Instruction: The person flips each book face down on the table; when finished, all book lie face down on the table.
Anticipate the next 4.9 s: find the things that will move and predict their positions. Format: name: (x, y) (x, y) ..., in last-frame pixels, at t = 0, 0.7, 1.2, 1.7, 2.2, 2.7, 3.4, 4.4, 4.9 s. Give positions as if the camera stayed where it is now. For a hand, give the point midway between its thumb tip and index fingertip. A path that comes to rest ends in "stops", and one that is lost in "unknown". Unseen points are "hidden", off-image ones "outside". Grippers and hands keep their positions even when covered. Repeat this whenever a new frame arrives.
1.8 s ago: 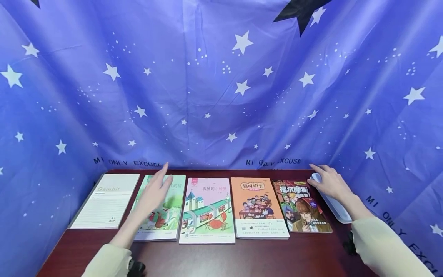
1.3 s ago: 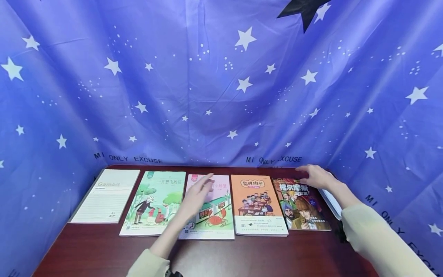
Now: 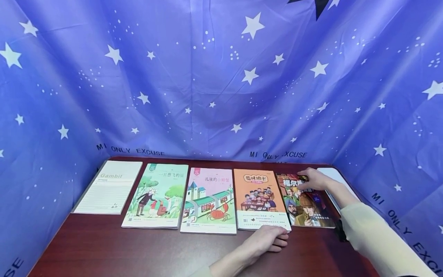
detective book with dark illustrated front and green back: (305, 200) (306, 206) (307, 210) (308, 212) (308, 212) (308, 212) (310, 212) (280, 196) (255, 193)
left hand: (292, 233) (295, 234) (296, 235) (293, 232) (291, 231) (292, 229) (298, 227) (258, 201) (229, 188)
right hand: (302, 182) (304, 188) (307, 192) (310, 194) (310, 194) (310, 194) (311, 188) (300, 172) (288, 175)

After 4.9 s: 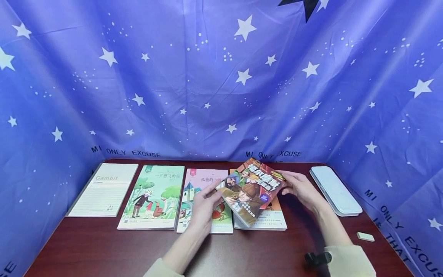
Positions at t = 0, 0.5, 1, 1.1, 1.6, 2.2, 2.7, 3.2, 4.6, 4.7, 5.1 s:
detective book with dark illustrated front and green back: (251, 192) (233, 190) (227, 189) (226, 188) (227, 183) (227, 178) (229, 176) (229, 183) (236, 182) (237, 181) (248, 183)
left hand: (224, 187) (203, 182) (193, 181) (193, 182) (193, 178) (191, 177) (189, 174) (190, 174) (198, 178) (199, 180) (214, 186)
right hand: (282, 173) (271, 180) (265, 188) (265, 187) (266, 184) (267, 182) (270, 178) (268, 177) (274, 175) (275, 175) (279, 177)

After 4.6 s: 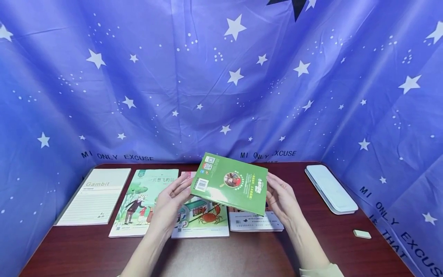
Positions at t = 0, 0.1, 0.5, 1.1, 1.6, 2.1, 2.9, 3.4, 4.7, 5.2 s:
detective book with dark illustrated front and green back: (230, 183) (231, 182) (242, 184) (264, 194) (275, 199) (290, 201) (297, 200) (297, 200) (292, 200) (292, 200)
left hand: (192, 181) (193, 183) (208, 188) (236, 196) (254, 199) (275, 214) (300, 224) (298, 222) (277, 213) (249, 204)
right hand: (269, 175) (270, 175) (274, 177) (287, 182) (293, 182) (299, 177) (291, 175) (292, 176) (283, 170) (262, 170)

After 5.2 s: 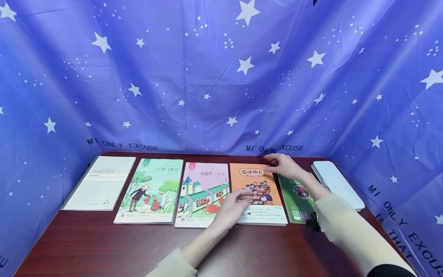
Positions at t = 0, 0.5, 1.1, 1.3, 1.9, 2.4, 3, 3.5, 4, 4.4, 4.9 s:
orange book with white band: (257, 192) (257, 192) (256, 197) (257, 202) (260, 210) (257, 210) (257, 210) (251, 205) (240, 204) (231, 201) (229, 192)
left hand: (254, 199) (241, 205) (235, 219) (234, 223) (234, 224) (233, 221) (242, 223) (231, 208) (208, 183) (195, 174) (186, 170)
right hand: (268, 164) (260, 171) (263, 176) (265, 180) (268, 186) (268, 186) (269, 187) (269, 175) (274, 166) (274, 174) (271, 177)

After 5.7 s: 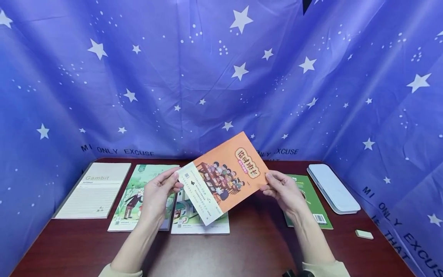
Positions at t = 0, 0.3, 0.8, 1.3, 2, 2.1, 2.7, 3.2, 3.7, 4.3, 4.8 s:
orange book with white band: (224, 178) (224, 174) (224, 168) (225, 171) (226, 176) (227, 178) (228, 177) (229, 177) (231, 179) (232, 185) (237, 187)
left hand: (180, 171) (180, 171) (181, 171) (180, 168) (183, 170) (183, 170) (183, 171) (185, 174) (189, 177) (198, 186) (203, 181)
right hand: (269, 175) (269, 173) (270, 172) (272, 170) (271, 169) (271, 169) (274, 166) (274, 165) (269, 172) (265, 175) (265, 170)

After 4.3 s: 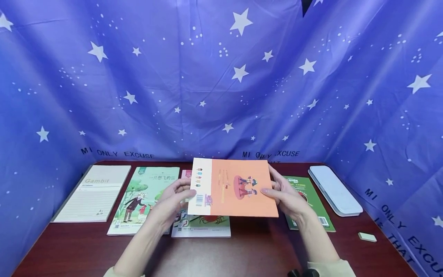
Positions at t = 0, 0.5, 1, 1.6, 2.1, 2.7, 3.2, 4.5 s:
orange book with white band: (233, 187) (237, 189) (240, 194) (244, 196) (250, 198) (255, 200) stops
left hand: (198, 188) (203, 183) (206, 187) (219, 202) (229, 215) (241, 224) (245, 225) (241, 216)
right hand: (266, 177) (266, 172) (264, 171) (266, 169) (265, 165) (261, 169) (255, 173) (254, 176)

